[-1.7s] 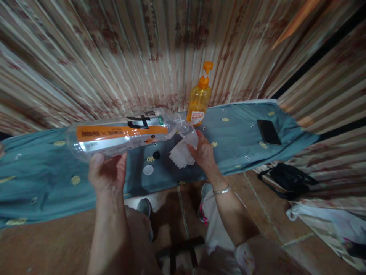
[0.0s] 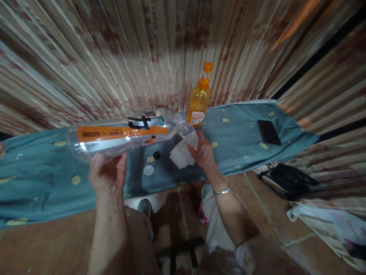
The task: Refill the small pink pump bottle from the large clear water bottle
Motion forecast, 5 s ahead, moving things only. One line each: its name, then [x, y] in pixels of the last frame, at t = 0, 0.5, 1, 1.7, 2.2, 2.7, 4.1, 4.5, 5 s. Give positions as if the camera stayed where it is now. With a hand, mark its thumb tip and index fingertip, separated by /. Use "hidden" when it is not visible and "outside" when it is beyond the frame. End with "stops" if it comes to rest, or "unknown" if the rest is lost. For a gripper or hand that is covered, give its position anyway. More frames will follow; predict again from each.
left hand: [106, 150]/[100, 139] [105, 151]/[100, 142] [105, 150]/[99, 140] [107, 150]/[106, 147] [108, 149]/[105, 143] [107, 150]/[105, 144] [106, 150]/[101, 140] [106, 151]/[100, 143] [108, 152]/[97, 141]

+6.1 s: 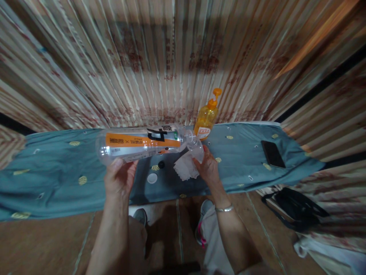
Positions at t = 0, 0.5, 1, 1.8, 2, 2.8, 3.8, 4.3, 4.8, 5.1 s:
left hand: [124, 157]/[119, 151] [125, 157]/[119, 153] [124, 156]/[118, 151] [125, 156]/[115, 143] [127, 155]/[116, 143] [126, 156]/[117, 146] stops

